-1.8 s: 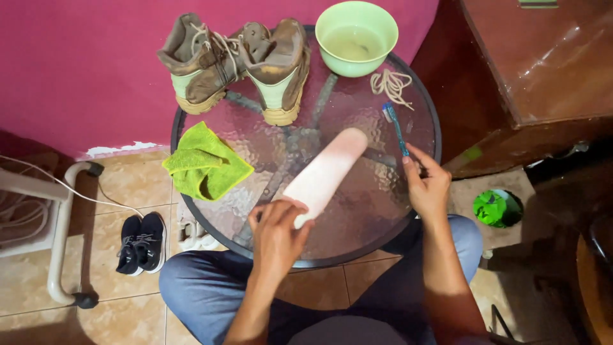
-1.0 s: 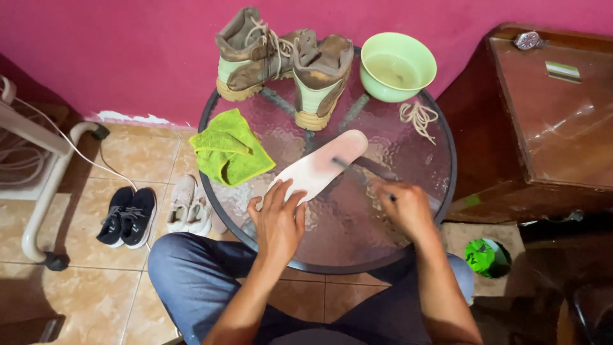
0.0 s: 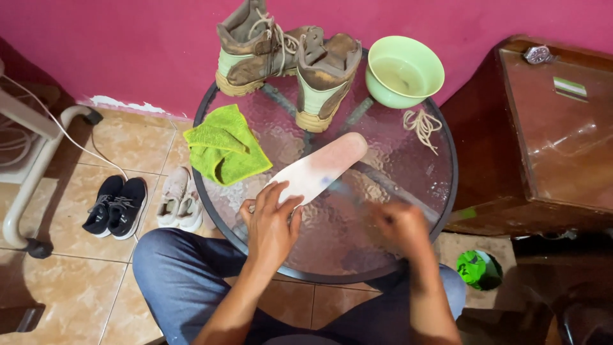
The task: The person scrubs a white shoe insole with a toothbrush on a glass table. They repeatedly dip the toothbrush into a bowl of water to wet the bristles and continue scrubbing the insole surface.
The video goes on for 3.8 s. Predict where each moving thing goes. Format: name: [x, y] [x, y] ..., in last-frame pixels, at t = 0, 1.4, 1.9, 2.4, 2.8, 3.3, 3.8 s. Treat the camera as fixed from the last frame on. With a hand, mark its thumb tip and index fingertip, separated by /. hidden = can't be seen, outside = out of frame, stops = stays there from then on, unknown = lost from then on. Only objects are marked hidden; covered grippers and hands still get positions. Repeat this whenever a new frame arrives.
blue toothbrush: [352, 196] [378, 176] [327, 185] [326, 184] [341, 170] [346, 164] [339, 169]
right hand: [370, 211]/[369, 211] [383, 193]/[381, 192] [354, 197]/[351, 189] [349, 197]/[345, 198] [351, 193]/[350, 194] [355, 185]/[351, 179] [349, 187]/[349, 186]

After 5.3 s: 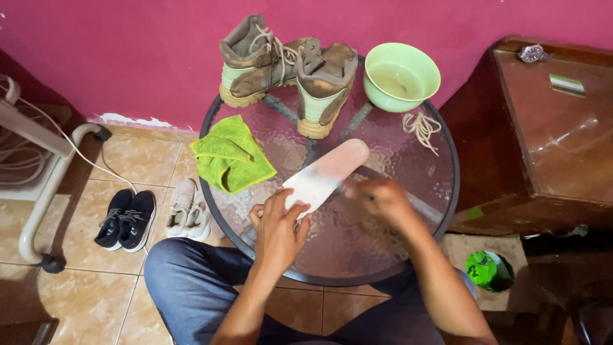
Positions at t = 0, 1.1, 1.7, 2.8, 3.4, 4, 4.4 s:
white shoe insole: [321, 179] [330, 193] [320, 190] stops
blue toothbrush: [341, 187] [364, 168] [363, 164] [356, 169] [359, 167] [370, 158] [365, 160]
left hand: [308, 216]/[306, 211] [332, 240]/[320, 217] [336, 198]/[328, 182] [337, 194]/[332, 178] stops
right hand: [348, 194]/[343, 189] [374, 178]/[368, 169] [375, 174]/[372, 168] [370, 181]/[360, 173] [371, 175]/[366, 171] [377, 176]/[371, 170] [380, 172]/[376, 166]

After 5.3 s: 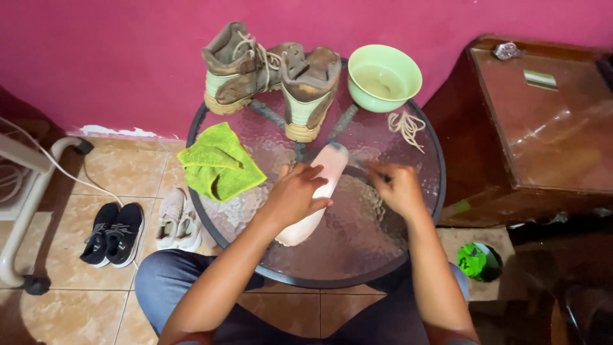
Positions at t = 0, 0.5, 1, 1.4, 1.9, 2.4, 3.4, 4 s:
white shoe insole: [315, 193] [316, 193] [317, 193] [316, 193] [317, 191] [316, 194] [300, 190] [314, 174]
blue toothbrush: [359, 164] [363, 159] [369, 155] [361, 162] [367, 152] [376, 148] [369, 167] [378, 204]
left hand: [330, 203]/[326, 184] [330, 203]/[328, 183] [330, 202]/[328, 182] [331, 203]/[328, 183] [331, 202]/[328, 183] [332, 204]/[328, 184] [331, 231]/[328, 217] [347, 231]/[338, 198]
right hand: [368, 172]/[365, 165] [377, 170]/[374, 162] [377, 167]/[375, 161] [373, 172]/[370, 166] [375, 168]/[375, 165] [384, 166]/[381, 158] [384, 181]/[380, 172] [392, 218]/[387, 212]

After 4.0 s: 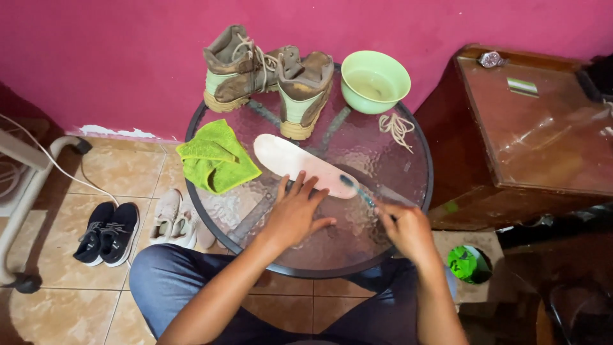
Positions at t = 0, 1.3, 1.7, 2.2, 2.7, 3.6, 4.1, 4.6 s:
white shoe insole: [304, 167] [301, 165] [300, 166] [301, 167] [299, 170] [327, 200] [296, 193] [293, 197]
blue toothbrush: [365, 196] [376, 199] [376, 207] [373, 208] [368, 202] [366, 217] [369, 202] [339, 208]
left hand: [334, 222]/[327, 191] [340, 228]/[330, 193] [342, 230]/[330, 194] [343, 230]/[331, 193] [335, 223]/[324, 189] [297, 202]/[282, 170] [264, 199]/[250, 180] [332, 233]/[320, 201]
right hand: [378, 210]/[373, 204] [394, 213]/[392, 209] [392, 220]/[389, 216] [390, 226]/[389, 227] [385, 219]/[382, 215] [375, 234]/[370, 226] [378, 220]/[374, 208] [360, 223]/[359, 226]

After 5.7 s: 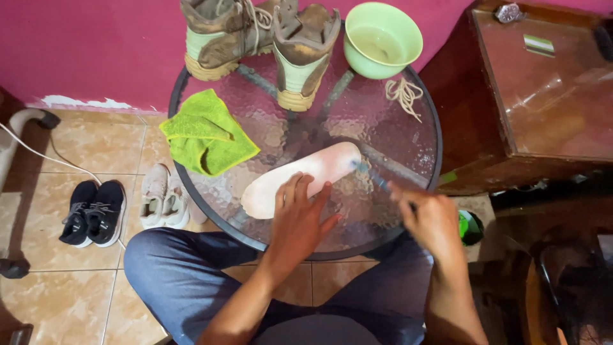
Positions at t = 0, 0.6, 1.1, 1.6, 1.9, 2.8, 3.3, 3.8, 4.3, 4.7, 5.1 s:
blue toothbrush: [379, 181] [376, 177] [371, 178] [377, 172] [362, 186] [363, 170] [354, 180] [356, 167] [361, 167] [382, 156] [359, 171]
right hand: [392, 205]/[393, 205] [392, 200]/[389, 198] [385, 196]/[384, 192] [389, 190]/[384, 183] [380, 206]/[374, 199] [371, 188]/[369, 184] [364, 197]/[361, 192] [365, 192]/[361, 190] [367, 184]/[364, 176] [383, 178]/[380, 168] [375, 183]/[371, 176]

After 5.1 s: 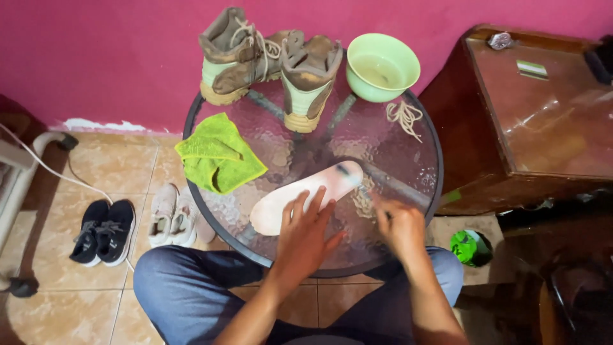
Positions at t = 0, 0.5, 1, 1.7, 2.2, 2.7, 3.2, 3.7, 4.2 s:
white shoe insole: [306, 196] [307, 198] [306, 198] [306, 198] [305, 197] [306, 197] [306, 198] [306, 197] [331, 209]
blue toothbrush: [362, 190] [365, 194] [375, 193] [367, 190] [368, 187] [355, 192] [334, 201] [351, 207] [408, 174]
left hand: [346, 232]/[334, 203] [346, 232]/[334, 203] [346, 232]/[333, 203] [346, 231]/[333, 203] [346, 229]/[332, 201] [346, 230]/[333, 202] [344, 231]/[327, 205] [344, 230]/[327, 205] [353, 245]/[342, 229]
right hand: [378, 201]/[374, 194] [378, 207]/[375, 202] [382, 210]/[378, 205] [376, 206]/[373, 199] [375, 203]/[371, 198] [364, 207]/[363, 203] [351, 212]/[350, 215] [370, 218]/[366, 217] [412, 200]/[413, 189]

